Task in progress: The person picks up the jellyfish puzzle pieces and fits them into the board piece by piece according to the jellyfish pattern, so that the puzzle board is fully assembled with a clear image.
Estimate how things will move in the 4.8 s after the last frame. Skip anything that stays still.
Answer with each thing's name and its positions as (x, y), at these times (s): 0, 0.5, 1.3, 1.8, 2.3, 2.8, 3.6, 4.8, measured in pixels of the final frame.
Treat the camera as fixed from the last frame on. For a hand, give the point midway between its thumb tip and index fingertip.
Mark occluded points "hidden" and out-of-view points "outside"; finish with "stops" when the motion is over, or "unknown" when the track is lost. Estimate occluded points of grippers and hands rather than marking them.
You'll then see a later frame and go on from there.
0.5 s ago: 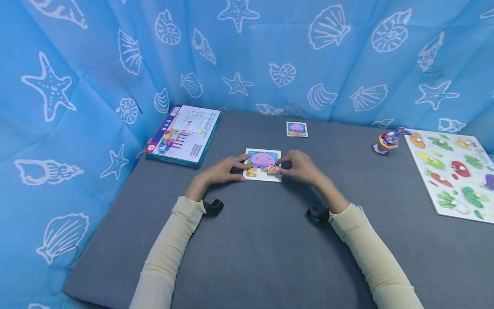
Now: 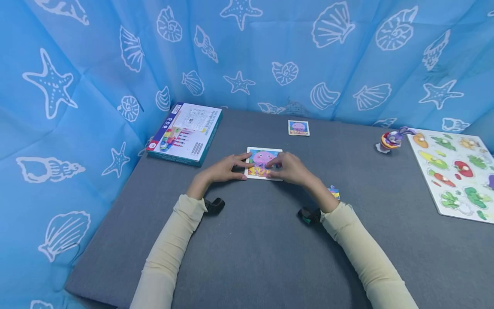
blue, pink and yellow jigsaw piece: (333, 192) (333, 192) (333, 192) (333, 192) (334, 193) (332, 191) (329, 190) (275, 173)
right hand: (271, 172) (266, 172) (282, 171) (331, 186) (339, 192) (342, 193) (338, 192) (281, 174)

